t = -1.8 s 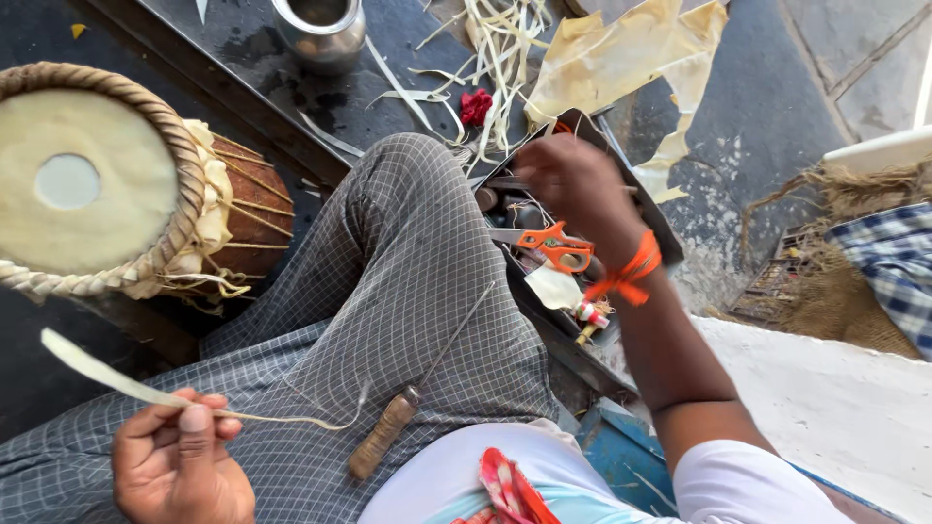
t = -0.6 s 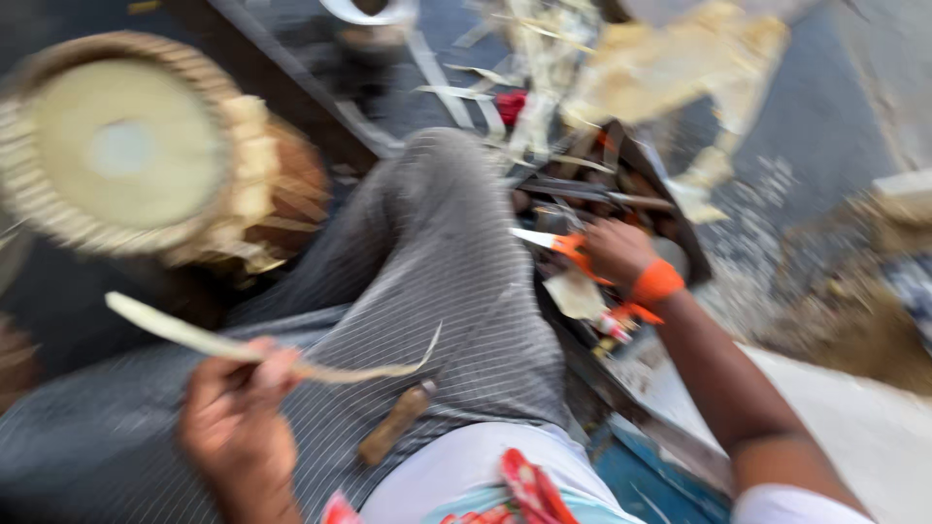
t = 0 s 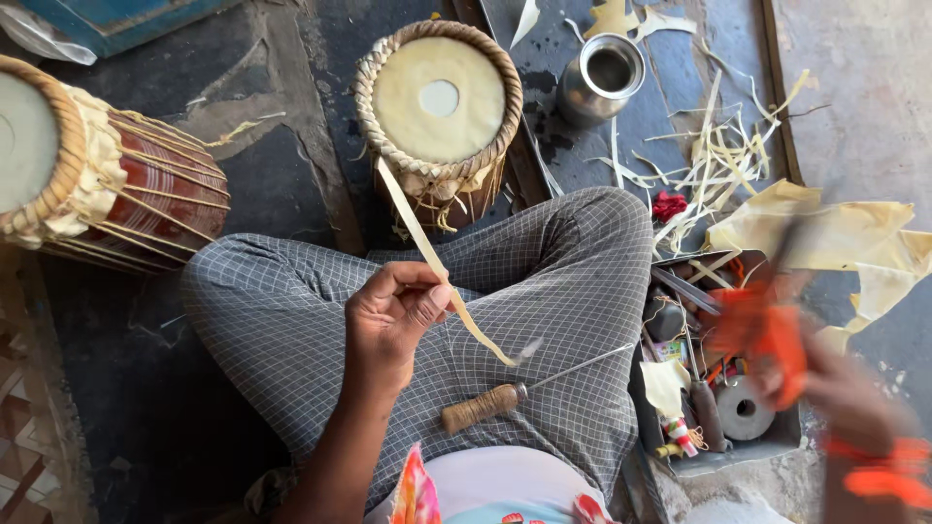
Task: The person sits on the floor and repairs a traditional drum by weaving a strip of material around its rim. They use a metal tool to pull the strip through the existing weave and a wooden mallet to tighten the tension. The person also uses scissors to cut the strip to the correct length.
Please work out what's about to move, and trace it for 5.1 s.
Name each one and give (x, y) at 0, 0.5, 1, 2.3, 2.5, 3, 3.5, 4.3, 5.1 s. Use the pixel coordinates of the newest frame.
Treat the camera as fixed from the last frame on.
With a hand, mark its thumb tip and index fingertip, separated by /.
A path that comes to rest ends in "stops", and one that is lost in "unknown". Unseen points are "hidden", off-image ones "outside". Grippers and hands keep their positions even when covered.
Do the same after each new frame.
orange-handled scissors: (754, 313) (486, 343) (491, 346) (498, 342) (496, 343) (501, 343) (496, 349) (739, 267) (739, 267)
wooden-handled awl: (517, 393) (517, 393) (517, 393) (517, 393) (517, 393) (517, 393) (517, 393) (517, 393) (634, 36)
pale rawhide strip: (441, 277) (422, 280) (427, 279) (452, 288) (450, 287) (461, 297) (454, 301) (348, 265) (435, 61)
small drum with braided rim: (438, 124) (438, 124) (438, 124) (438, 124) (438, 124) (438, 124) (438, 124) (438, 124) (464, 119)
left hand: (444, 291)/(442, 278) (431, 295)/(426, 285) (430, 293)/(427, 288) (454, 307)/(455, 311) (456, 305)/(458, 311) (457, 310)/(460, 309) (454, 306)/(452, 305) (342, 268)/(334, 247) (428, 111)/(414, 126)
right hand: (743, 376)/(754, 328) (486, 437)/(510, 354) (503, 388)/(533, 376) (491, 399)/(531, 369) (499, 395)/(531, 375) (506, 378)/(536, 375) (502, 387)/(531, 380) (592, 380)/(570, 358) outside

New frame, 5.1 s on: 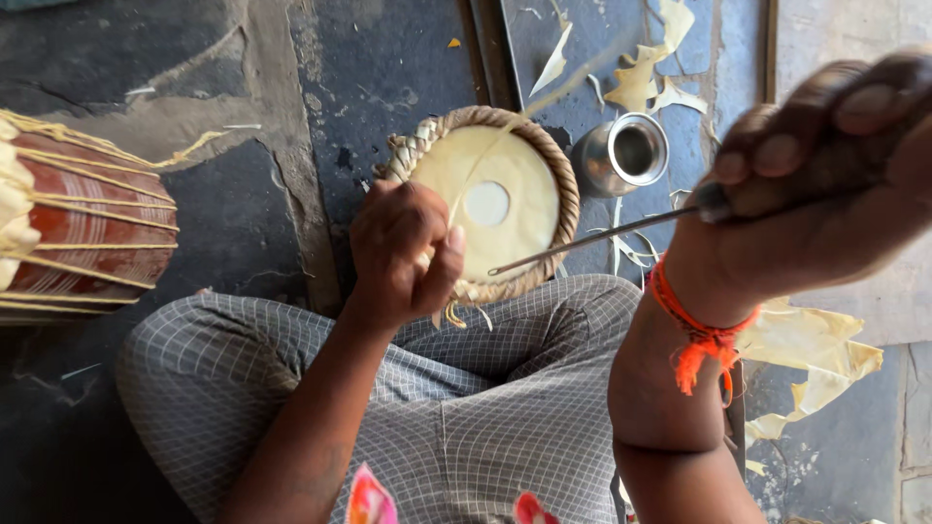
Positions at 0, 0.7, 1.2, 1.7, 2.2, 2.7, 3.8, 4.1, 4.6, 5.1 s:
wooden-handled awl: (711, 204) (476, 174) (512, 237) (512, 237) (512, 237) (512, 237) (512, 237) (512, 237) (512, 237) (522, 239)
pale rawhide strip: (473, 167) (414, 119) (456, 334) (468, 458) (427, 498) (441, 412) (448, 409) (447, 409) (446, 403) (444, 430)
small drum with braided rim: (478, 208) (441, 194) (467, 222) stops
left hand: (453, 226)/(434, 241) (448, 213)/(434, 229) (462, 394)/(449, 397) (414, 521)/(424, 492) (433, 431)/(434, 420) (438, 326)/(434, 319) (446, 312)/(440, 306) (459, 318)/(452, 314) (456, 313)/(457, 303) (452, 314)/(477, 291)
right hand: (877, 123)/(822, 119) (543, 26)/(497, 7) (524, 336)/(509, 300) (476, 459)/(476, 462) (427, 502)/(439, 498) (475, 395)/(480, 390) (471, 376)/(475, 370) (472, 374)/(473, 368) (566, 258)/(570, 253) (544, 152)/(588, 43)

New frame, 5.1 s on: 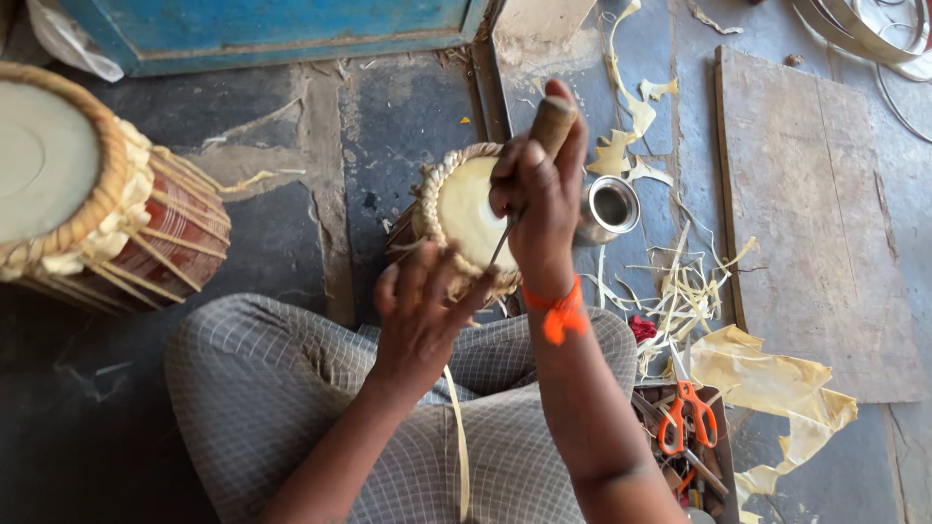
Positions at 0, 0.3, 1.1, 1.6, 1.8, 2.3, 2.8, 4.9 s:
wooden-handled awl: (517, 208) (510, 206) (476, 502) stops
pale rawhide strip: (453, 396) (454, 383) (491, 354) (468, 292) (469, 296) (466, 292) (459, 295) (529, 178)
left hand: (461, 303)/(483, 272) (464, 294)/(502, 278) (477, 322)/(451, 308) (465, 321)/(466, 322) (463, 324)/(473, 316) (458, 313)/(469, 305) (444, 326)/(441, 328) (469, 264)/(448, 260)
right hand: (530, 150)/(556, 89) (538, 156)/(546, 105) (513, 320)/(512, 296) (558, 225)/(549, 231) (504, 270)/(512, 229) (541, 247)/(545, 219) (519, 245)/(549, 179) (497, 453)/(478, 438)

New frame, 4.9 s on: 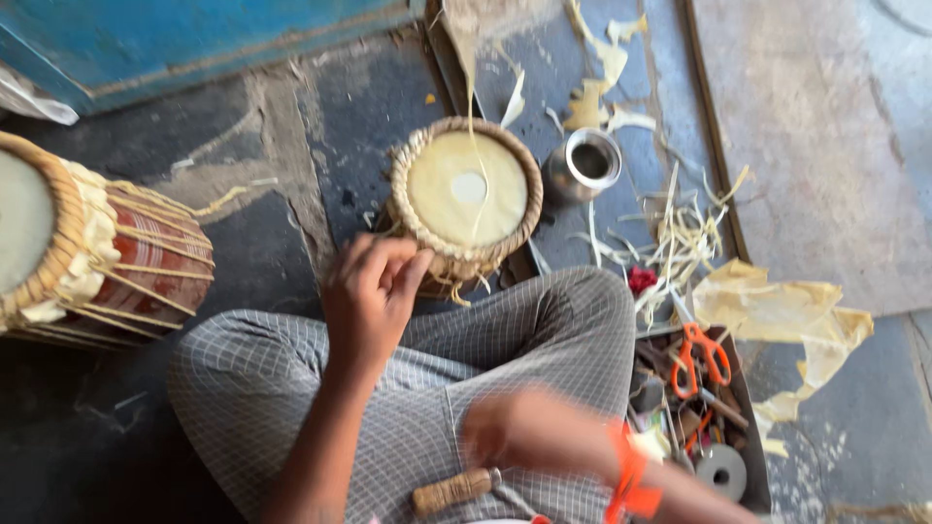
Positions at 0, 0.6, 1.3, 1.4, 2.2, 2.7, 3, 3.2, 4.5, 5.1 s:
wooden-handled awl: (491, 479) (737, 207) (729, 114) (711, 128) (446, 127) (456, 148) (463, 170) (440, 148) (472, 159) (472, 159)
pale rawhide strip: (478, 163) (429, 254) (456, 144) (457, 148) (460, 178) stops
small drum with braided rim: (463, 204) (453, 213) (451, 197) (451, 199) (440, 200) (448, 214) (449, 220) (446, 217) (451, 205) (445, 209)
left hand: (435, 261)/(414, 261) (471, 232)/(448, 208) (468, 220)/(453, 217) (469, 220)/(458, 216) (446, 218)/(444, 209) (450, 222)/(450, 226) (449, 225)/(447, 226) (448, 224)/(447, 228) (435, 235)/(421, 234) (435, 233)/(425, 230)
right hand: (498, 439)/(478, 428) (700, 222)/(766, 191) (690, 122)/(705, 107) (726, 98)/(718, 88) (475, 59)/(454, 77) (411, 31)/(408, 49) (387, 32)/(388, 45) (378, 36)/(379, 50) (671, 265)/(673, 265) (751, 250)/(747, 249)

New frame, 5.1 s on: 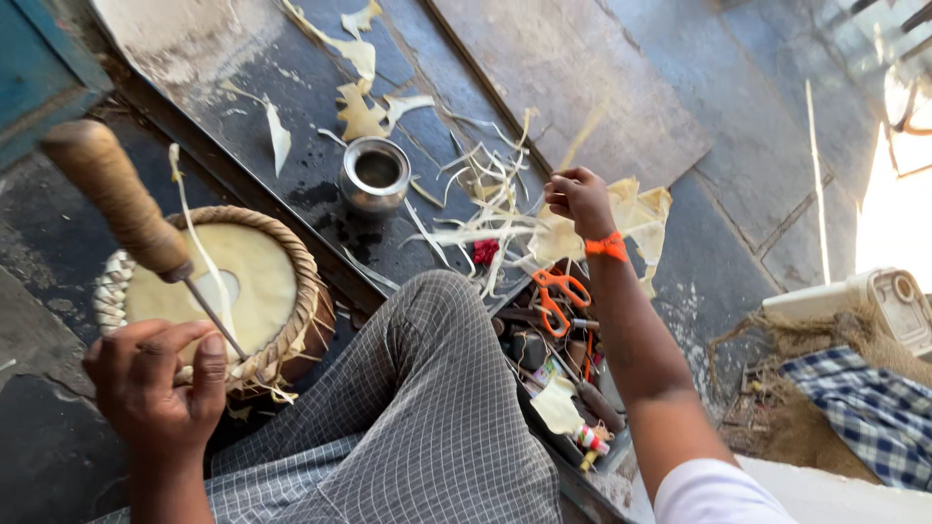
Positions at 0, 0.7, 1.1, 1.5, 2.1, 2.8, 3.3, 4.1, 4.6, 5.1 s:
pale rawhide strip: (561, 167) (569, 174) (533, 197) (505, 158) (437, 179) outside outside outside (195, 413) (193, 510)
left hand: (213, 344)/(201, 344) (219, 339)/(201, 340) (219, 341)/(202, 340) (221, 346)/(205, 343) (223, 380)/(207, 373) (258, 475)/(238, 448) (293, 508)/(264, 486) (325, 497)/(316, 465) (132, 386)/(131, 393) (186, 319)/(187, 321)
right hand: (557, 175)/(555, 175) (584, 180)/(584, 174) (532, 195)/(536, 191) (490, 160)/(491, 154) (409, 171)/(402, 160) (347, 446)/(320, 437) (311, 492)/(300, 484) (325, 509)/(330, 490) (259, 385)/(286, 374) (264, 226)/(268, 245)

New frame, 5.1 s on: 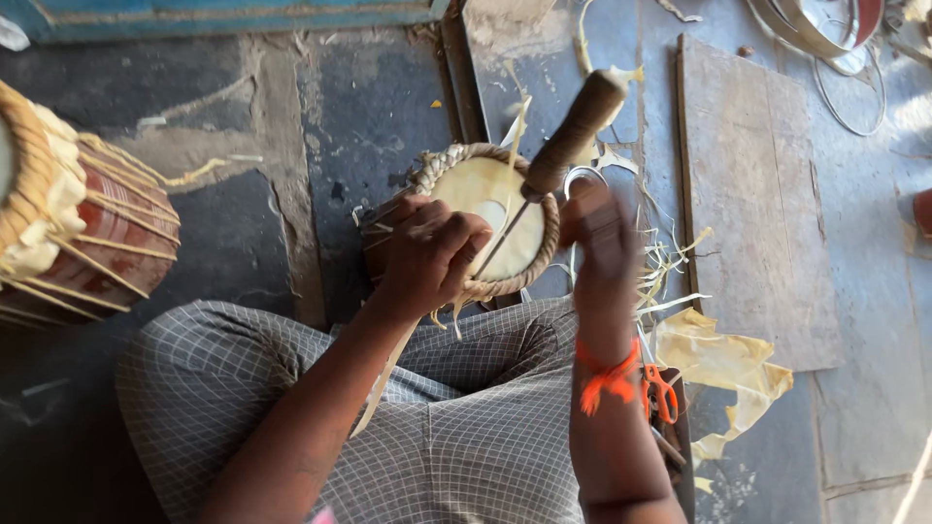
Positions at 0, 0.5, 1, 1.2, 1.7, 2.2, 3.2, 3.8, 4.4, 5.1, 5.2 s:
wooden-handled awl: (534, 189) (603, 188) (532, 175) (523, 177) (523, 165) (522, 167) (517, 167) (531, 179) (590, 202) outside outside
pale rawhide strip: (390, 364) (379, 373) (392, 359) (362, 418) (385, 401) (375, 397) (386, 394) (365, 440) (489, 366) (500, 383) (496, 389)
small drum with braided rim: (473, 226) (480, 237) (474, 228) (474, 228) (474, 228) (474, 228) (474, 228) (474, 228) (494, 248) stops
left hand: (487, 230)/(480, 231) (493, 239)/(484, 230) (417, 248)/(425, 245) (429, 300)/(434, 294) (442, 302)/(440, 295) (438, 301)/(437, 294) (450, 301)/(452, 297) (455, 305)/(437, 293) (475, 304)/(508, 308) (460, 325)/(432, 304) (476, 346)/(452, 333)
right hand: (571, 204)/(549, 216) (650, 118)/(626, 139) (554, 78)/(586, 51) (538, 71)/(558, 70) (534, 66)/(538, 83) (536, 64)/(530, 91) (538, 65)/(521, 97) (574, 88)/(562, 104) (642, 115)/(640, 81) (512, 336)/(519, 308) (496, 311)/(505, 288)

